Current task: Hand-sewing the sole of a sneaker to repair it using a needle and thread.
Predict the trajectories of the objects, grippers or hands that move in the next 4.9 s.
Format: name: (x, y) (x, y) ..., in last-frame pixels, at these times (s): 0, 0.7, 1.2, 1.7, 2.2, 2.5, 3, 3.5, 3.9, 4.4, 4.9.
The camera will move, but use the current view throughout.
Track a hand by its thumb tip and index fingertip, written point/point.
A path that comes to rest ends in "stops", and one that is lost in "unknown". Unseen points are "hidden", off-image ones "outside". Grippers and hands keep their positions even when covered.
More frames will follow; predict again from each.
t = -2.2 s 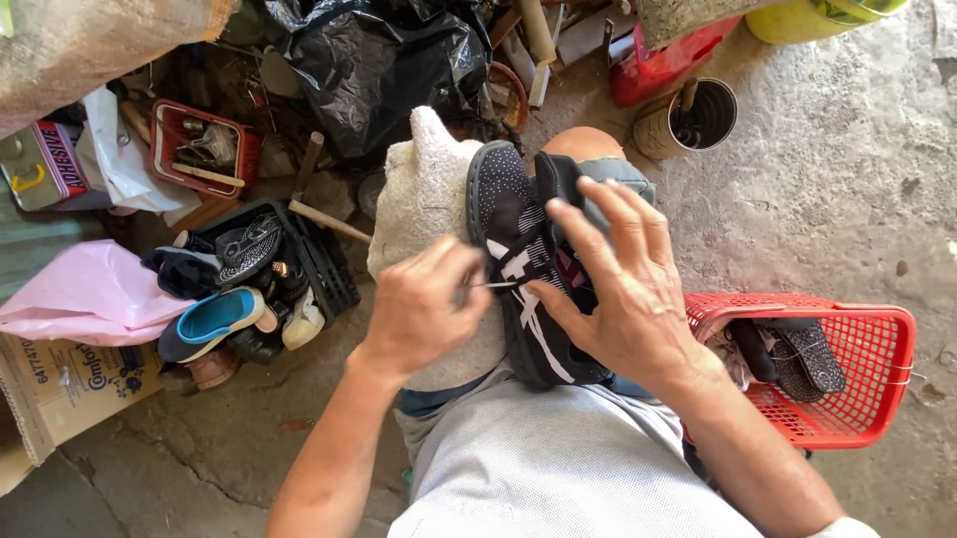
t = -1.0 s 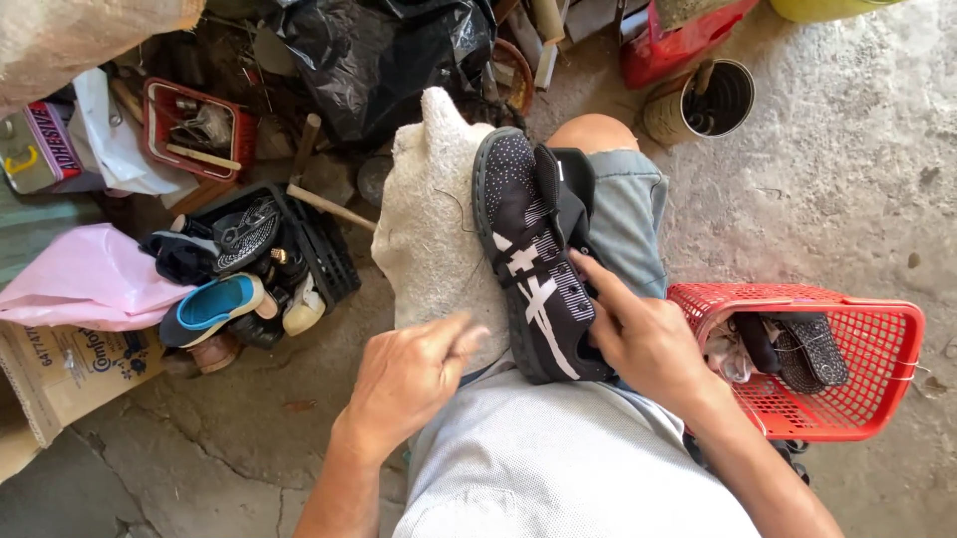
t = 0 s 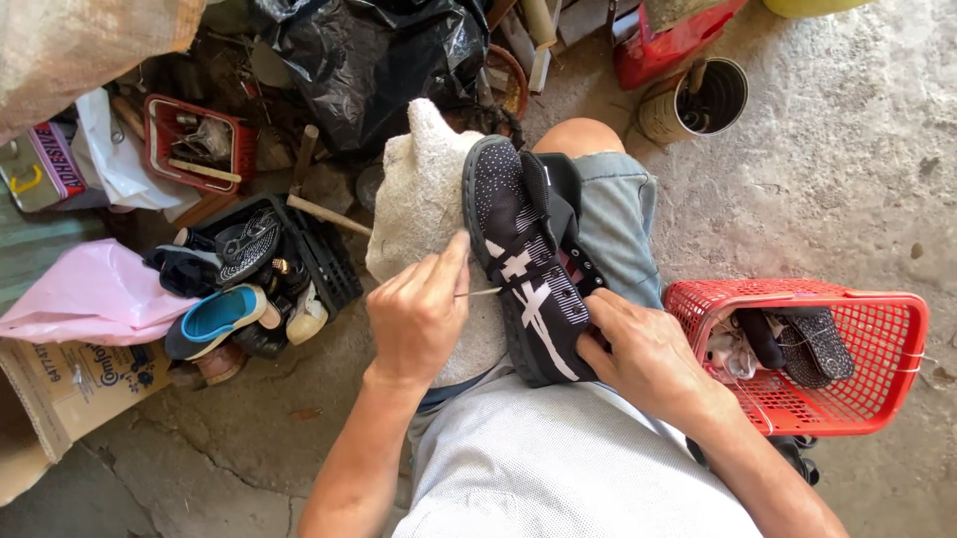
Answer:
sewing awl: (464, 294) (393, 317) (388, 311) (441, 306) (439, 306) (447, 302) (450, 305) (444, 304) (452, 299) (446, 304) (466, 305)
thin black thread: (460, 274) (443, 244) (452, 266) (454, 258) (458, 249) (483, 269) (485, 273) (485, 283) (490, 279) (495, 274) (501, 270)
left hand: (463, 256)/(467, 231) (420, 276)/(427, 270) (423, 285)/(429, 271) (468, 276)/(456, 243) (464, 268)/(466, 266) (482, 280)/(468, 241) (479, 276)/(474, 264) (478, 288)/(477, 287) (485, 276)/(486, 277) (478, 288)/(486, 274) (486, 283)/(500, 269)
right hand: (583, 340)/(598, 332) (587, 297)/(581, 291) (676, 299)/(693, 313) (590, 299)/(573, 268) (612, 305)/(631, 339) (678, 309)/(674, 334) (597, 299)/(575, 278) (560, 311)/(537, 287) (553, 316)/(537, 325) (555, 314)/(559, 322) (570, 336)/(583, 353)

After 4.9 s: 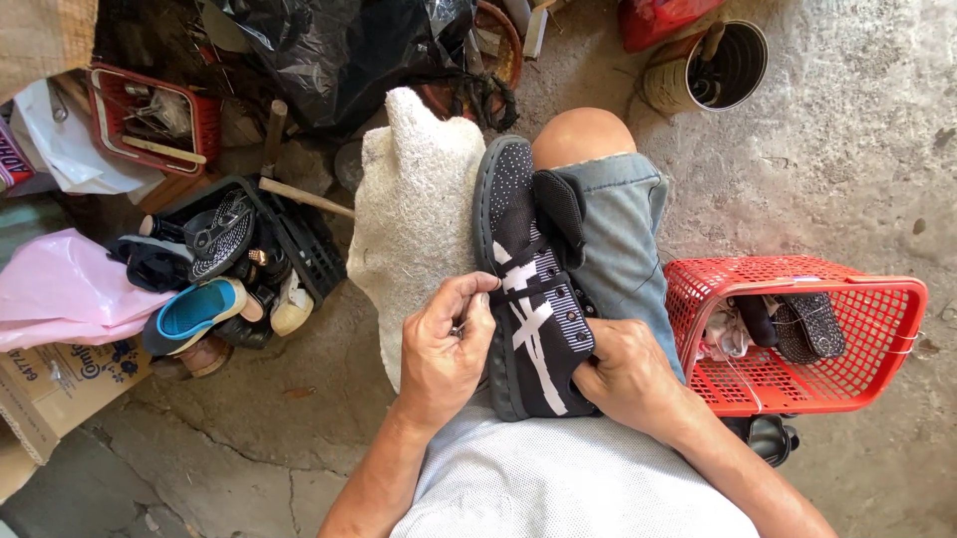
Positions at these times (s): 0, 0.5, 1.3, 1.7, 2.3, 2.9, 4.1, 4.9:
black sneaker with white stripes: (531, 281) (535, 279) (532, 308) (546, 300) (531, 293) (529, 283) (528, 278) (519, 305)
sewing awl: (456, 326) (462, 318) (459, 348) (430, 325) (385, 287) (461, 301) (450, 305) (446, 299)
thin black thread: (493, 287) hidden hidden (442, 278) (442, 278) (442, 278) (442, 278) (421, 284)
left hand: (477, 300)/(492, 285) (481, 290)/(497, 280) (505, 330)/(487, 286) (423, 405)/(435, 390) (404, 294)/(395, 250) (430, 346)/(459, 302) (440, 317)/(475, 279) (427, 314)/(436, 308)
right hand: (567, 346)/(581, 364) (588, 363)/(602, 384) (530, 346)/(503, 296) (568, 324)/(542, 298) (536, 319)/(519, 303) (547, 289)/(538, 307) (521, 321)/(515, 306) (721, 318)/(734, 303)

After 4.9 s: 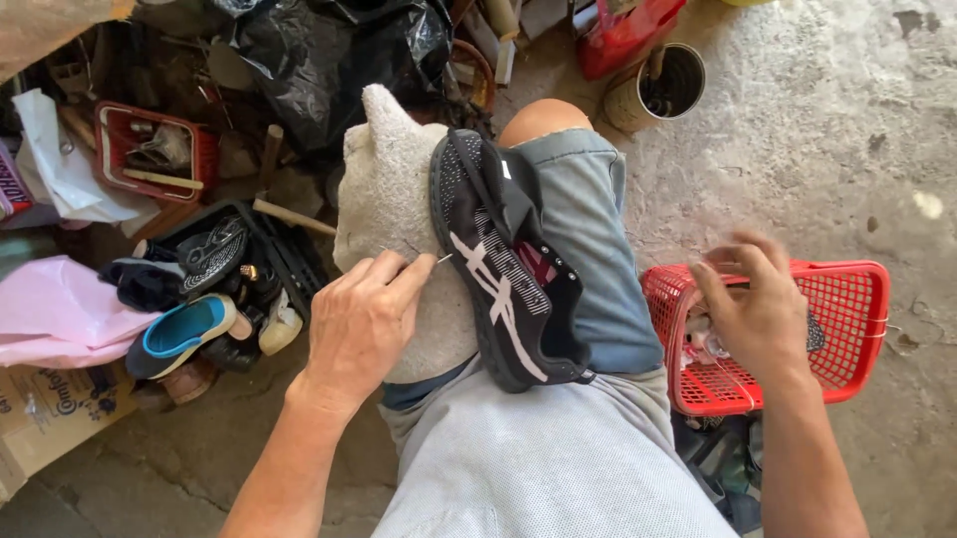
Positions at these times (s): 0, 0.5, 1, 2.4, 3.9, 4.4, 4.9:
black sneaker with white stripes: (504, 266) (504, 266) (510, 261) (516, 253) (514, 250) (520, 252) (524, 261)
sewing awl: (435, 263) (437, 269) (449, 253) (463, 242) (447, 246) (458, 356) (466, 285)
thin black thread: (411, 248) (414, 255) hidden hidden hidden (449, 269) hidden
left hand: (417, 278)/(426, 272) (415, 285)/(427, 276) (438, 263)/(442, 268) (462, 244)/(461, 253) (453, 244)/(451, 241) (462, 328)/(440, 368) (457, 267)/(454, 255)
right hand: (692, 270)/(703, 257) (589, 275)/(584, 269) (546, 285)/(528, 271) (523, 279)/(513, 238) (496, 324)/(500, 251) (515, 314)/(524, 269) (635, 328)/(667, 350)

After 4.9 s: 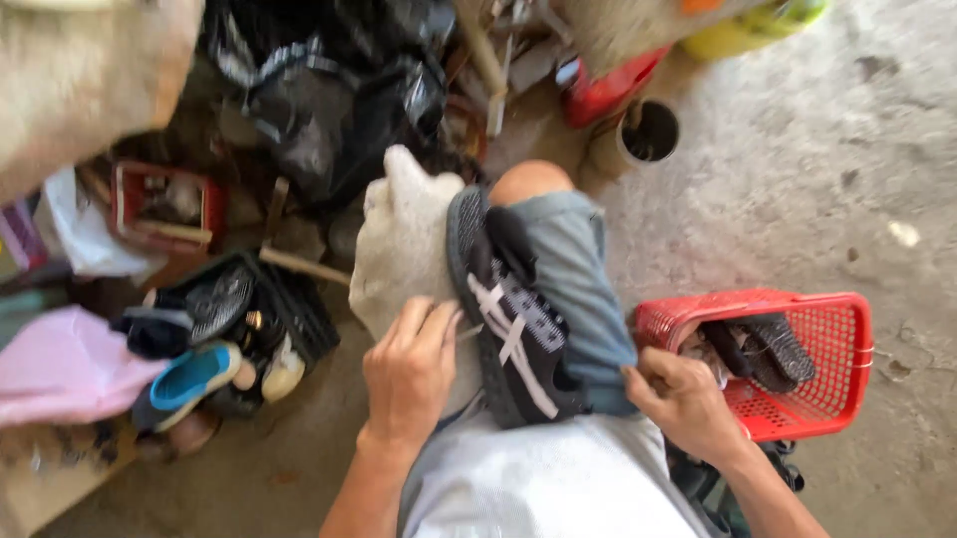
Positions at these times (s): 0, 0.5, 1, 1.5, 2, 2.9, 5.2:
black sneaker with white stripes: (514, 311) (507, 308) (512, 305) (507, 306) (507, 305) hidden (482, 236)
sewing awl: (461, 335) (412, 358) (428, 355) (463, 364) (476, 365) hidden hidden
left hand: (452, 318)/(449, 307) (445, 325)/(446, 315) (463, 330)/(469, 313) (467, 327)/(475, 307) (465, 325)/(481, 304) unknown
right hand: (623, 369)/(655, 391) (562, 360)/(549, 345) (643, 341)/(666, 376) (564, 352)/(549, 340) (545, 359)/(544, 368) (445, 308)/(438, 301) (490, 326)/(480, 309)

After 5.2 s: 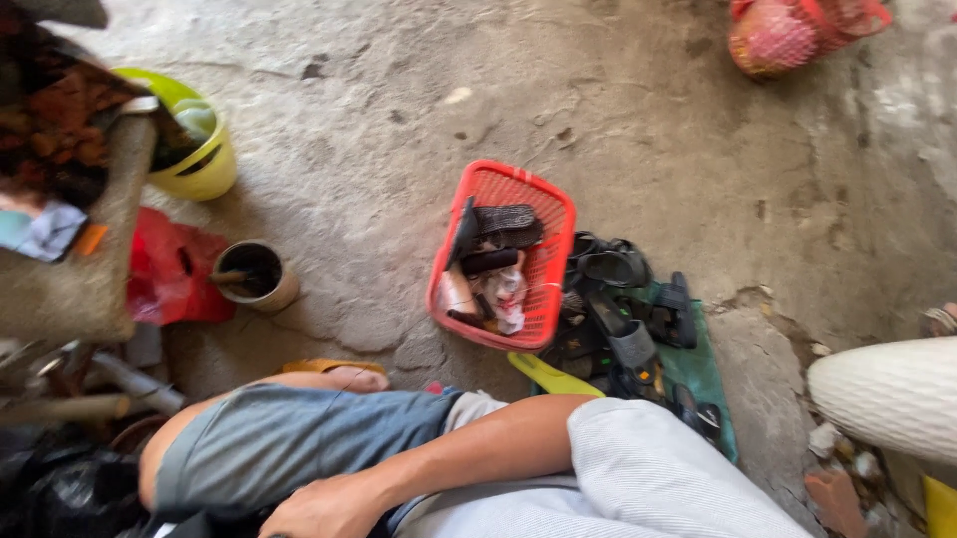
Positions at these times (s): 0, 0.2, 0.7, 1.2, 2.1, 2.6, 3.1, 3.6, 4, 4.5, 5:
black sneaker with white stripes: (202, 528) (257, 526) (273, 530) (276, 520) (276, 511) (258, 520) (249, 522) (273, 511) (267, 520) (271, 515) (250, 523)
right hand: outside outside/(294, 530) outside outside (234, 530)/outside outside outside (229, 533)/outside (222, 536)/outside (224, 537)/outside outside

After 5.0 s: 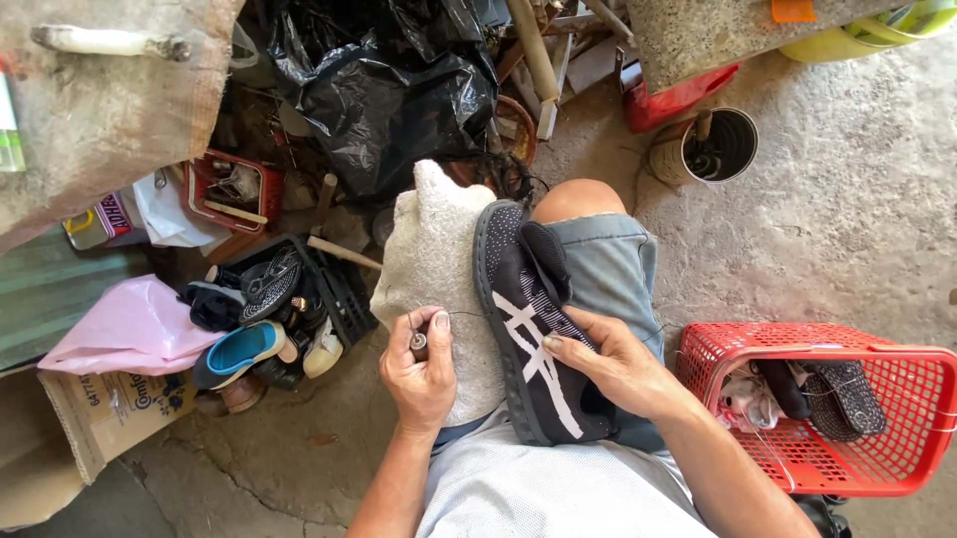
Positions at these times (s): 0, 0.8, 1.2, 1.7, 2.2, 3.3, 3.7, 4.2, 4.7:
sewing awl: (417, 341) (418, 340) (415, 348) (413, 370) (411, 346) (404, 355) (375, 376) (468, 356) (474, 344)
left hand: (439, 316)/(441, 312) (437, 317)/(441, 314) (436, 329)/(441, 326) (428, 357)/(437, 353) (429, 331)/(432, 327) (421, 335)/(430, 335) (402, 359)/(391, 337) (451, 395)/(463, 361) (451, 389)/(467, 348)
right hand: (536, 338)/(527, 349) (537, 340)/(531, 348) (547, 343)/(526, 330) (640, 429)/(645, 376) outside (583, 254)/(600, 194) (616, 355)/(589, 342) (530, 347)/(555, 373) (532, 344)/(550, 368)

